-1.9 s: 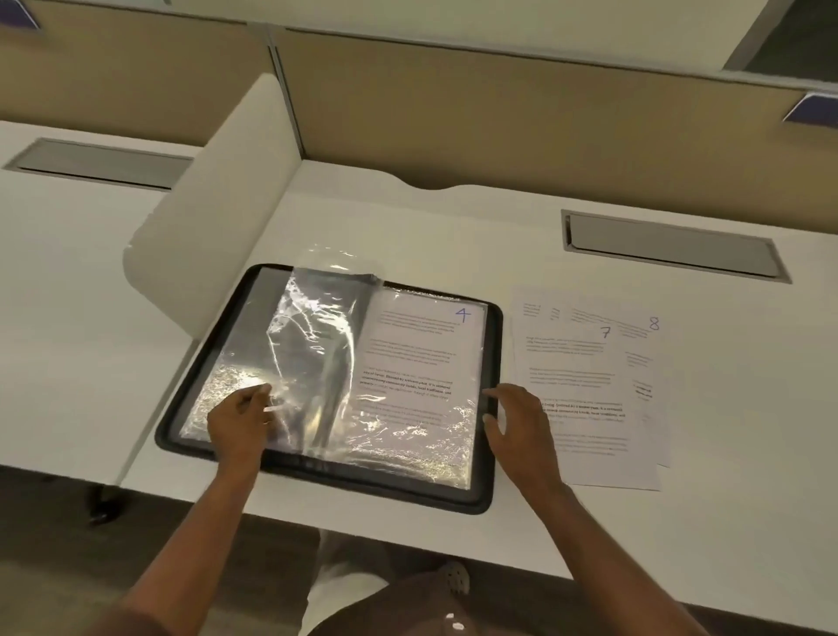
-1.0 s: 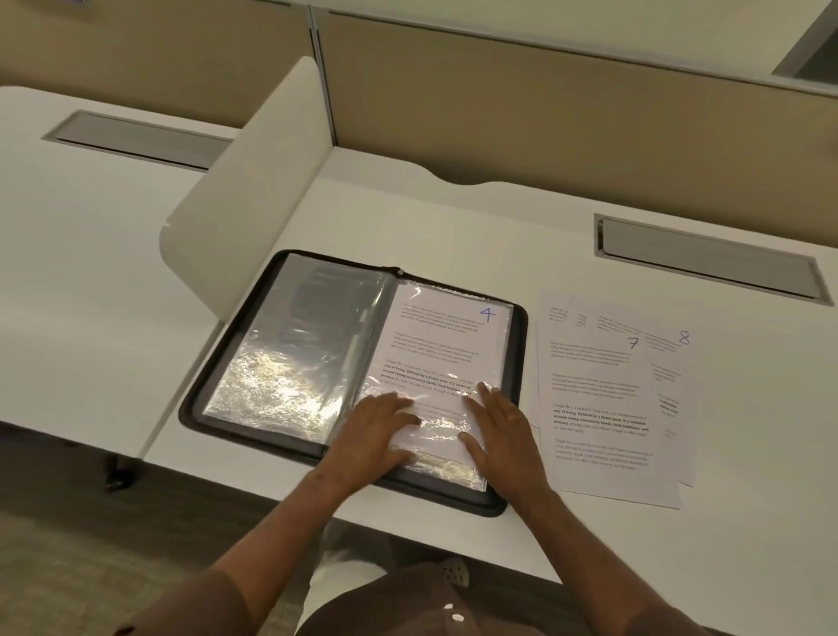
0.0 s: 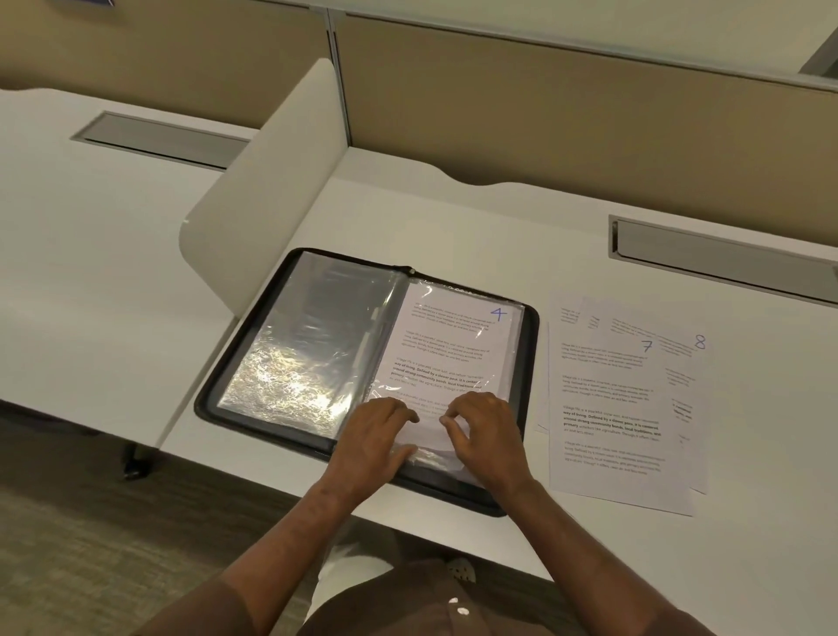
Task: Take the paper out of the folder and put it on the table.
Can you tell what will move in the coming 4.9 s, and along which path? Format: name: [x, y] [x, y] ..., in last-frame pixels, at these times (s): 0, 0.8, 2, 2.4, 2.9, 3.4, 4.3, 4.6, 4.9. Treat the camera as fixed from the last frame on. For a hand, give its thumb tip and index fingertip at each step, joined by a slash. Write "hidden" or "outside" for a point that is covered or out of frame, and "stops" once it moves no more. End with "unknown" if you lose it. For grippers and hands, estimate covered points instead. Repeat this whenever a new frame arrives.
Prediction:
printed sheet numbered 4: [445, 374] [442, 369] [413, 448] [438, 428] [558, 276] [575, 359] [595, 378] stops
clear plastic sleeve: [443, 380] [442, 377] [442, 381] [442, 381] [442, 381] [442, 381] [443, 376] [339, 345] [314, 342]
left hand: [416, 453]/[413, 419] [405, 414]/[399, 411] [355, 376]/[362, 357] [353, 371]/[366, 355] [394, 402]/[386, 378] [470, 453]/[461, 412] [422, 391]/[419, 386] [299, 380]/[311, 372] [250, 402]/[257, 388]
right hand: [442, 419]/[448, 413] [386, 483]/[384, 444] [389, 522]/[389, 517] [471, 361]/[465, 363] [665, 265]/[658, 262] [592, 432]/[582, 415] [544, 441]/[544, 423] [476, 433]/[472, 415] [459, 438]/[455, 419]

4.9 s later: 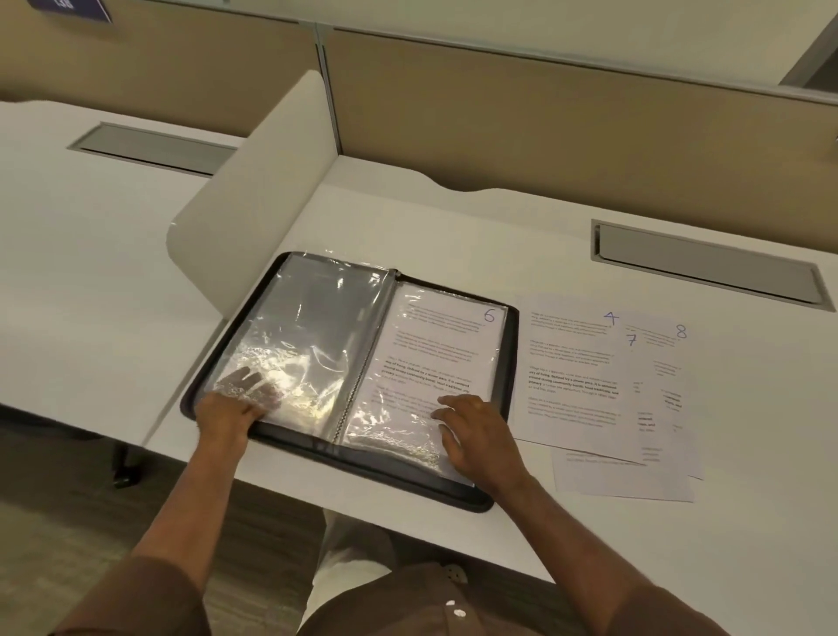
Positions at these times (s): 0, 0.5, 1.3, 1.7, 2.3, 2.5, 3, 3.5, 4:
printed sheet numbered 6: [428, 376] [428, 376] [431, 372] [429, 375] [423, 400] [424, 404] [423, 405] [400, 466] [476, 401]
clear plastic sleeve: [426, 382] [426, 382] [430, 378] [428, 381] [427, 383] [428, 384] [430, 382] [428, 380] [402, 347]
left hand: [235, 401]/[242, 387] [379, 367]/[378, 348] [419, 419]/[412, 415] [414, 412]/[415, 408] [402, 402]/[398, 386] [403, 400]/[399, 385] [396, 391]/[397, 378] [402, 398]/[404, 396] [382, 369]/[396, 376]
right hand: [441, 434]/[436, 416] [436, 427]/[433, 409] [398, 481]/[387, 458] [376, 494]/[391, 449] [406, 512]/[410, 461] [416, 510]/[408, 473] [427, 503]/[427, 471] [403, 512]/[398, 517] [565, 333]/[569, 340]

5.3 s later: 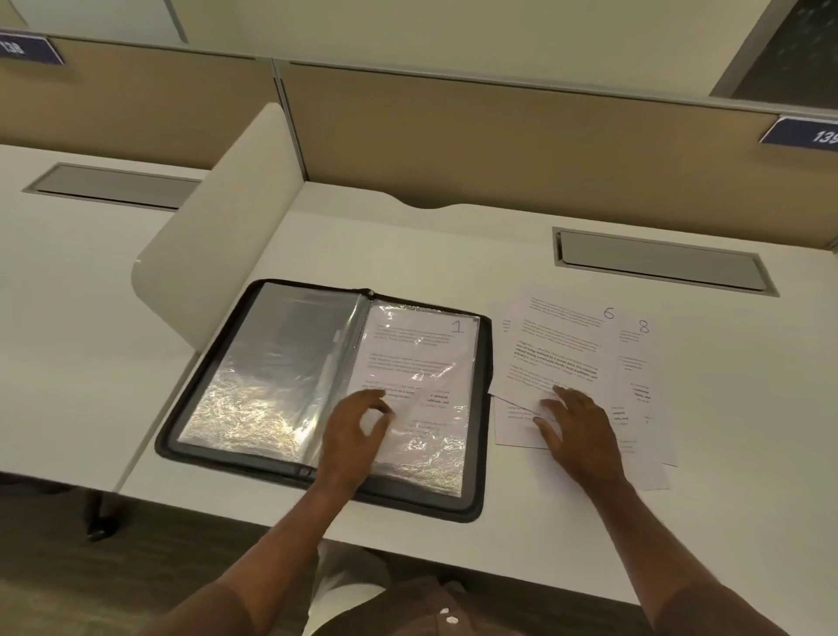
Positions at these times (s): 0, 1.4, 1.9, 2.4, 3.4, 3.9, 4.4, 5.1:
printed sheet numbered 6: [557, 357] [540, 366] stops
printed sheet numbered 1: [410, 391] [410, 391] [407, 387] [409, 383] [404, 389] [407, 391] [407, 410] [397, 484]
clear plastic sleeve: [406, 397] [270, 375] stops
left hand: [390, 414]/[390, 406] [413, 465]/[405, 439] [412, 426]/[404, 423] [412, 424]/[411, 419] [397, 469]/[395, 439] [386, 442]/[384, 435] [380, 428]/[384, 422] [317, 366]/[343, 383]
right hand: [540, 421]/[551, 406] [462, 411]/[458, 400] [379, 485]/[385, 439] [355, 489]/[381, 427] [399, 502]/[416, 436] [349, 499]/[366, 438] [377, 518]/[381, 455] [414, 494]/[410, 505]

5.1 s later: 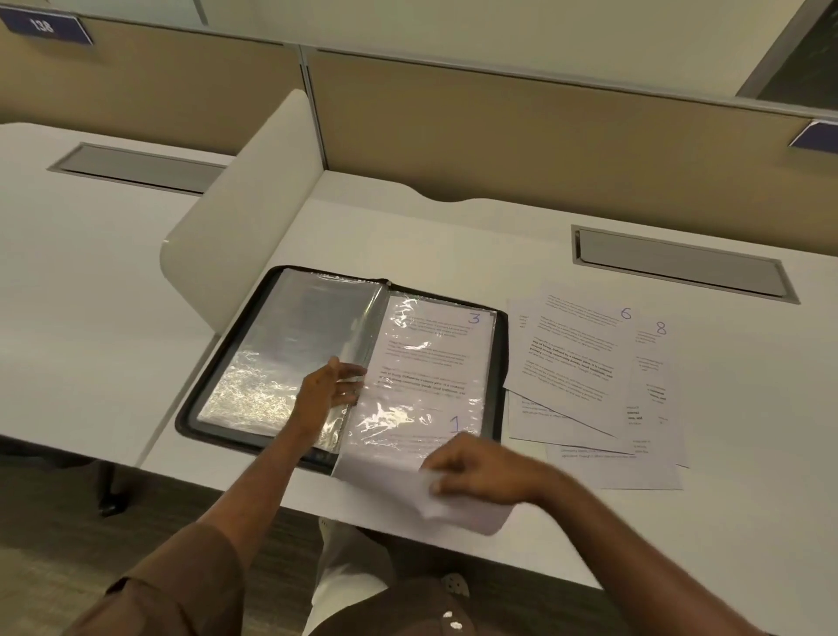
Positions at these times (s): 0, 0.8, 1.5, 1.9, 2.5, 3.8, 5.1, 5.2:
printed sheet numbered 1: [416, 469] [405, 515] [403, 516] [403, 510] [404, 492] [516, 299] [584, 353] [584, 353]
left hand: [339, 352]/[362, 371] [385, 417]/[391, 408] [385, 419]/[392, 409] [385, 419]/[392, 409] [387, 418]/[393, 408] [400, 397]/[401, 392] [430, 391]/[420, 388] [408, 373]/[400, 372]
right hand: [433, 481]/[429, 491] [384, 542]/[377, 495] [388, 601]/[378, 587] [399, 590]/[381, 584] [383, 581]/[377, 563] [613, 246]/[605, 250] [495, 388]/[494, 368] [478, 386]/[474, 368]

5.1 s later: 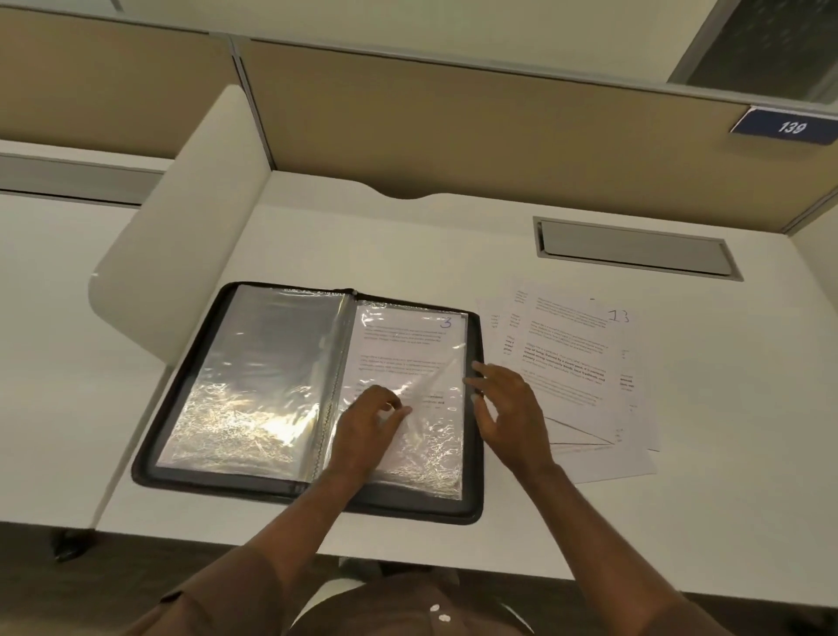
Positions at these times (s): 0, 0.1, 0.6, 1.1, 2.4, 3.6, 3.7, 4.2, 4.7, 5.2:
printed sheet numbered 3: [405, 387] [405, 387] [405, 387] [405, 387] [395, 402] [332, 443] [365, 427] [571, 261] [563, 340] [563, 342]
clear plastic sleeve: [402, 396] [397, 393] [261, 377] [257, 380] [257, 380] [257, 380] [257, 380] [257, 380] [257, 380] hidden
clear plastic sleeve: hidden hidden [396, 391] [396, 391] [386, 400] [394, 380] [397, 384] [404, 394] [405, 389] [284, 381]
left hand: [408, 408]/[398, 406] [384, 394]/[376, 393] [227, 423]/[230, 405] [325, 392]/[329, 380] [381, 419]/[382, 406] [397, 411]/[381, 436] [393, 386]/[397, 407] [463, 436]/[442, 416] [443, 414]/[437, 408] [244, 375]/[256, 373]
right hand: [475, 399]/[472, 380] [457, 399]/[452, 381] [412, 419]/[406, 402] [416, 429]/[411, 410] [377, 506]/[389, 452] [407, 417]/[395, 409] [457, 352]/[451, 344] [660, 287]/[658, 287] [563, 404]/[566, 389] [547, 406]/[547, 397]

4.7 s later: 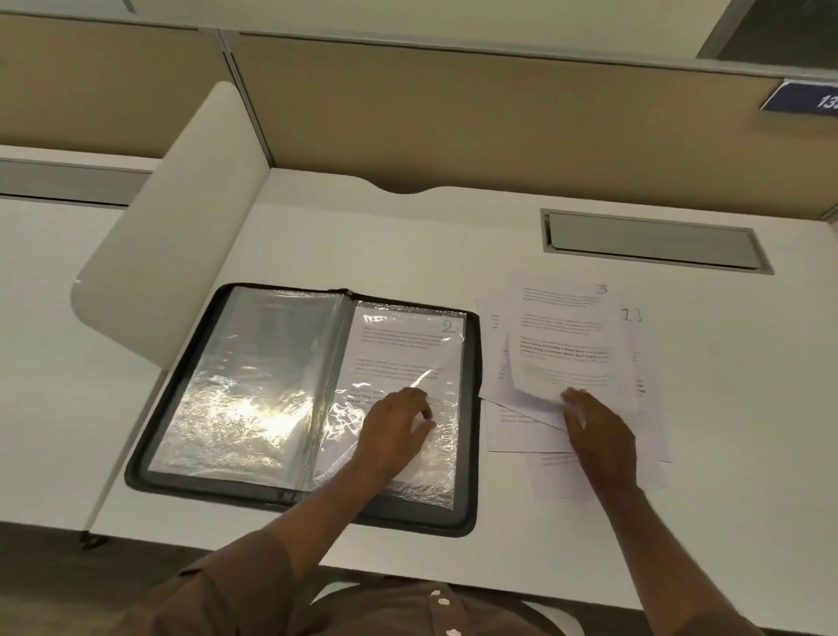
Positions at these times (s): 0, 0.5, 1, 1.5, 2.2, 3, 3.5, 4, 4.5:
printed sheet numbered 3: [566, 342] [557, 344] [509, 359] stops
printed sheet numbered 2: [397, 380] [397, 380] [397, 380] [397, 380] [390, 388] [391, 423] [394, 426] [371, 455] [429, 457]
clear plastic sleeve: [393, 396] [271, 387] [246, 384] stops
left hand: [434, 421]/[428, 415] [228, 382]/[240, 379] [306, 391]/[303, 376] [382, 461]/[378, 445] [368, 438]/[372, 436] [343, 416]/[353, 411] [342, 415]/[351, 410] [335, 413]/[345, 411] [323, 396]/[337, 397]
right hand: [564, 411]/[568, 395] [546, 414]/[546, 404] [450, 422]/[451, 410] [365, 514]/[360, 498] [316, 504]/[346, 445] [362, 553]/[356, 516] [362, 567]/[364, 508] [325, 532]/[336, 532] [477, 370]/[461, 378]

